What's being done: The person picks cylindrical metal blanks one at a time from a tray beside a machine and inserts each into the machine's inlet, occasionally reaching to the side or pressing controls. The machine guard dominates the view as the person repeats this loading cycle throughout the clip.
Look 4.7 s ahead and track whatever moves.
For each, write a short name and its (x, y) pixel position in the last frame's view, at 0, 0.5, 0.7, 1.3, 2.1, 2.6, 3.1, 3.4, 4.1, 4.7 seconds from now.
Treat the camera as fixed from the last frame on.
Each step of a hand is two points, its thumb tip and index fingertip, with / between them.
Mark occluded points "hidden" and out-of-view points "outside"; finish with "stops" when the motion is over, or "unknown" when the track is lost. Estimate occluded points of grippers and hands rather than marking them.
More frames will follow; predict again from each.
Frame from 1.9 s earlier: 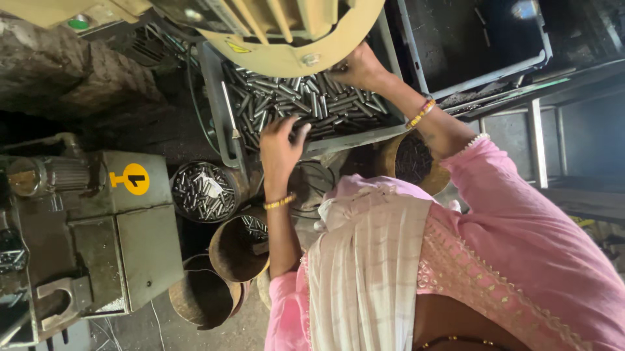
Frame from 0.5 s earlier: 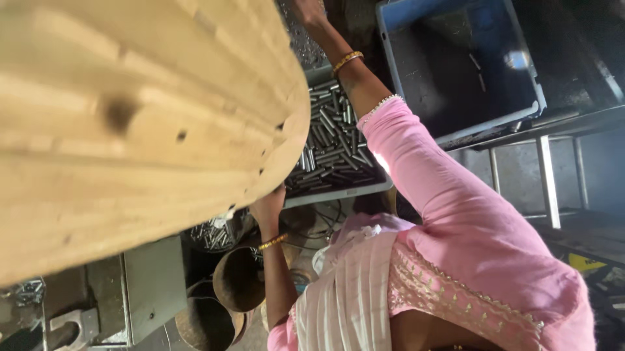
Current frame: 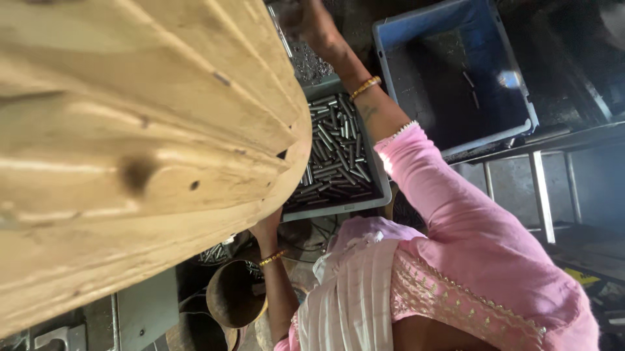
left hand: (280, 192)/(267, 182) (282, 190)/(271, 183) (308, 126)/(295, 114) outside (141, 172)/(123, 169) (156, 102)/(105, 97) (144, 122)/(77, 116) (276, 200)/(258, 183) (269, 202)/(264, 176) (265, 203)/(265, 178)

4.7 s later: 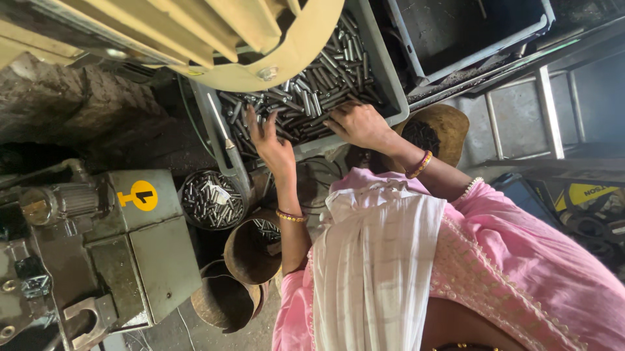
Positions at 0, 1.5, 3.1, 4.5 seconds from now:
left hand: (277, 139)/(275, 110) outside (297, 119)/(290, 127) (298, 111)/(288, 118)
right hand: (327, 125)/(336, 117) outside outside (376, 51)/(382, 45)

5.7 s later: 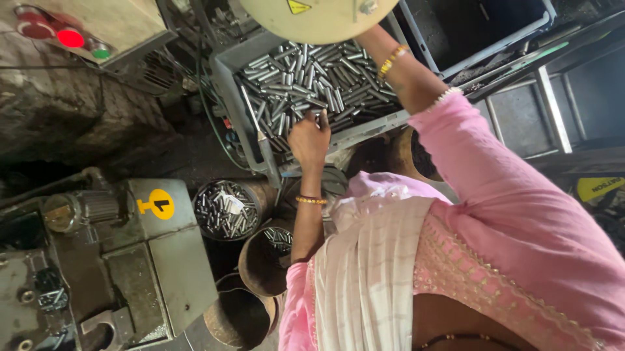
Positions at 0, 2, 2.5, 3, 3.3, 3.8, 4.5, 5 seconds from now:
left hand: (324, 109)/(314, 122) (309, 128)/(292, 122) (311, 127)/(297, 126) outside outside outside (144, 35)/(122, 33) (136, 50)/(107, 50)

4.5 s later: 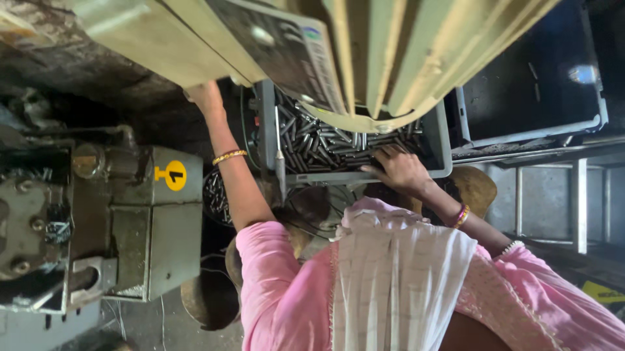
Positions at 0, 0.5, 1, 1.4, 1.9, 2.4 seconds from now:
left hand: (202, 37)/(183, 29) (190, 51)/(165, 42) (336, 147)/(325, 134) (335, 145)/(322, 137) (332, 144)/(319, 135) (329, 145)/(316, 135)

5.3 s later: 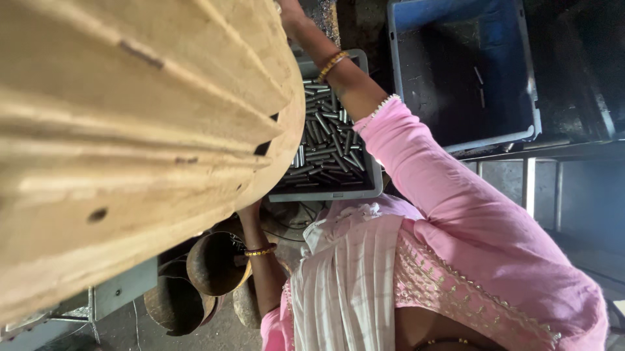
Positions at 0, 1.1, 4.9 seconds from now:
left hand: (261, 171)/(245, 166) (269, 165)/(260, 167) (270, 171)/(264, 161)
right hand: (232, 18)/(237, 3) (404, 115)/(416, 109) outside

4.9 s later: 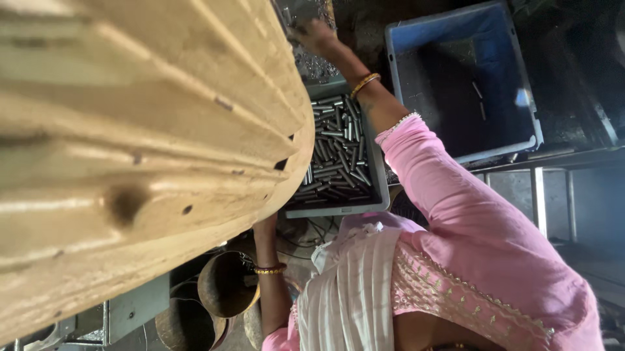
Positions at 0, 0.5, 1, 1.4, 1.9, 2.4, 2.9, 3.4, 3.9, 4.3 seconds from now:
right hand: (262, 16)/outside (266, 41)/(260, 23) (269, 64)/(276, 24) (328, 162)/(327, 127) (316, 194)/(326, 183) (311, 196)/(324, 180) (307, 194)/(322, 186) (305, 193)/(321, 188) (309, 194)/(322, 192) (313, 196)/(326, 195)

